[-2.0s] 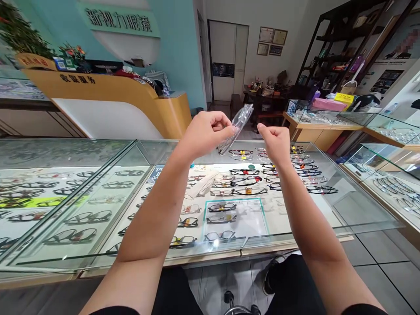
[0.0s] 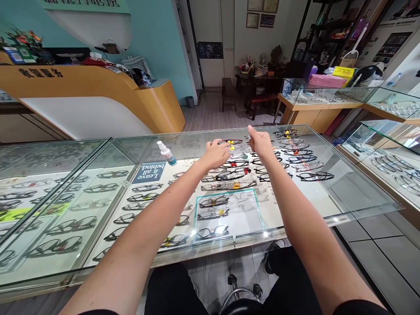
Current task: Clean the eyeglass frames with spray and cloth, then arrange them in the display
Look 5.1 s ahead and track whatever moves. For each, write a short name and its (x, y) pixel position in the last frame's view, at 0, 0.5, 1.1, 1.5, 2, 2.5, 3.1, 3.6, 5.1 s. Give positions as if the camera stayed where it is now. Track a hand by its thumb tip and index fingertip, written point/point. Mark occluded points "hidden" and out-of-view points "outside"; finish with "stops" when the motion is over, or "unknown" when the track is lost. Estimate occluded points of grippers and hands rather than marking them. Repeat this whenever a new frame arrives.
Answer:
clear eyeglasses with yellow tag: (232, 148) (234, 126) (205, 155) (187, 153) (185, 150) (186, 147) (196, 148) (176, 140) (190, 158)
left hand: (228, 152)/(231, 155) (222, 136)/(233, 132) (209, 151)/(210, 149) (210, 152)/(212, 155) (208, 151)/(209, 153) (208, 151)/(208, 155) (214, 154)/(214, 157) (200, 146)/(198, 148) (208, 152)/(211, 149)
right hand: (245, 123)/(259, 142) (238, 126)/(249, 143) (211, 154)/(220, 157) (208, 157)/(217, 161) (216, 151)/(221, 156) (233, 138)/(235, 137) (216, 153)/(226, 140) (224, 156)/(227, 144) (207, 163)/(206, 156)

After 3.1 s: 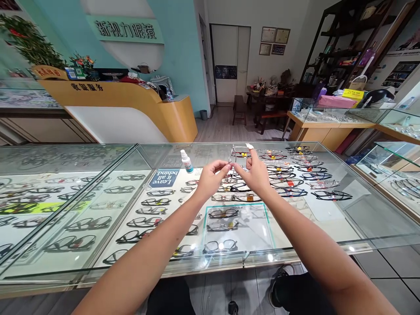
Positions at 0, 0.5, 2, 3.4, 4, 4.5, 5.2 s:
clear eyeglasses with yellow tag: (234, 157) (221, 149) (228, 165) (224, 163) (243, 147) (241, 150) (224, 159)
small spray bottle: (187, 162) (187, 162) (187, 162) (187, 162) (188, 161) (194, 161) (212, 171)
left hand: (234, 164)/(232, 167) (222, 156)/(218, 158) (229, 162)/(230, 159) (221, 154)/(227, 167) (197, 161)/(191, 159) (179, 136)/(194, 165) (218, 156)/(217, 171)
right hand: (234, 164)/(243, 152) (240, 167)/(243, 156) (226, 172)/(224, 165) (220, 178)/(219, 171) (235, 160)/(230, 156) (240, 156)/(233, 159) (227, 169)/(222, 178)

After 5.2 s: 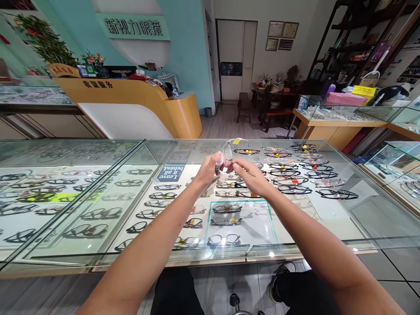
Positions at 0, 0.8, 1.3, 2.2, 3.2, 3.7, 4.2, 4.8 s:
clear eyeglasses with yellow tag: (229, 155) (243, 149) (243, 149) (242, 149) (244, 149) (243, 148) (238, 151) (244, 150)
small spray bottle: (217, 165) (197, 150) (193, 154) stops
cream cleaning cloth: (209, 188) (209, 188) (209, 188) (208, 185) (224, 168) (217, 166) (221, 164) (241, 168)
left hand: (223, 151)/(222, 167) (203, 154)/(201, 151) (199, 158)/(194, 154) (212, 178)/(205, 177) (221, 156)/(218, 154) (216, 150)/(215, 151) (225, 151)/(218, 153) (235, 156)/(226, 162)
right hand: (232, 164)/(227, 173) (242, 153)/(235, 158) (242, 153)/(234, 159) (241, 153)/(234, 159) (242, 152)/(235, 157) (241, 154)/(234, 157) (236, 158)/(229, 162) (239, 155)/(234, 154)

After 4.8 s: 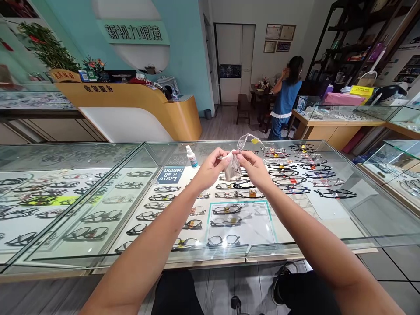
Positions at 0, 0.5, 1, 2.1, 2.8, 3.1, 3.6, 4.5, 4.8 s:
left hand: (233, 157)/(224, 163) (234, 157)/(227, 166) (239, 163)/(237, 166) (236, 158)/(235, 167) (247, 168)/(241, 163) (239, 160)/(237, 167) (246, 168)/(242, 161) (244, 165)/(241, 161) (234, 158)/(234, 167)

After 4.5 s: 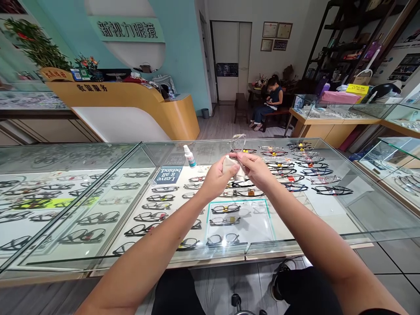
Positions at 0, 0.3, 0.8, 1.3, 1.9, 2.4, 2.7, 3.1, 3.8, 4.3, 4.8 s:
clear eyeglasses with yellow tag: (236, 150) (237, 151) (233, 151) (228, 158) (226, 161) (227, 162) (226, 162) (228, 161) (228, 161) (226, 161) (241, 153)
cream cleaning cloth: (232, 167) (232, 169) (226, 161) (228, 156) (228, 159) (230, 156) (229, 159) (230, 157) (229, 156) (226, 160) (215, 156)
left hand: (242, 164)/(239, 160) (233, 157)/(232, 165) (224, 151)/(229, 160) (223, 150)/(224, 163) (234, 157)/(227, 159) (232, 159)/(230, 159) (235, 158)/(227, 161) (231, 158)/(229, 160) (229, 155)/(227, 161) (224, 148)/(223, 164) (215, 144)/(212, 154)
right hand: (237, 154)/(228, 156) (233, 156)/(226, 159) (236, 155)/(229, 158) (229, 164)/(225, 169) (227, 169)/(225, 175) (232, 161)/(230, 170) (228, 166)/(228, 174) (232, 160)/(231, 170) (232, 162)/(230, 168) (226, 167)/(225, 176) (243, 149)/(240, 156)

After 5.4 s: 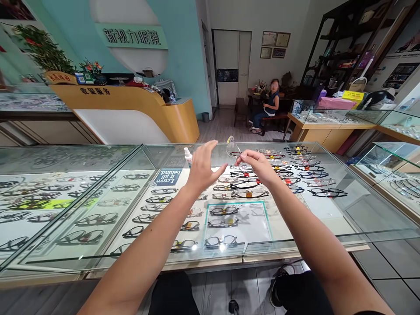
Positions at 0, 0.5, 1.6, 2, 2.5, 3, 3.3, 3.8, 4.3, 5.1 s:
clear eyeglasses with yellow tag: (236, 154) (231, 162) (222, 85) (232, 84) (225, 81) (224, 80) (223, 80) (223, 80) (225, 82) (224, 85)
left hand: (226, 163)/(219, 144) (235, 169)/(226, 150) (225, 110)/(179, 65) (233, 113)/(187, 62) (222, 108)/(171, 59) (222, 104)/(171, 62) (223, 101)/(176, 65) (219, 98)/(180, 71) (226, 100)/(185, 76) (222, 100)/(183, 78)
right hand: (239, 155)/(239, 164) (234, 163)/(238, 173) (247, 107)/(261, 70) (254, 105)/(269, 66) (259, 104)/(264, 66) (256, 108)/(263, 63) (255, 105)/(259, 66) (256, 104)/(255, 72) (256, 102)/(257, 78) (256, 105)/(253, 79)

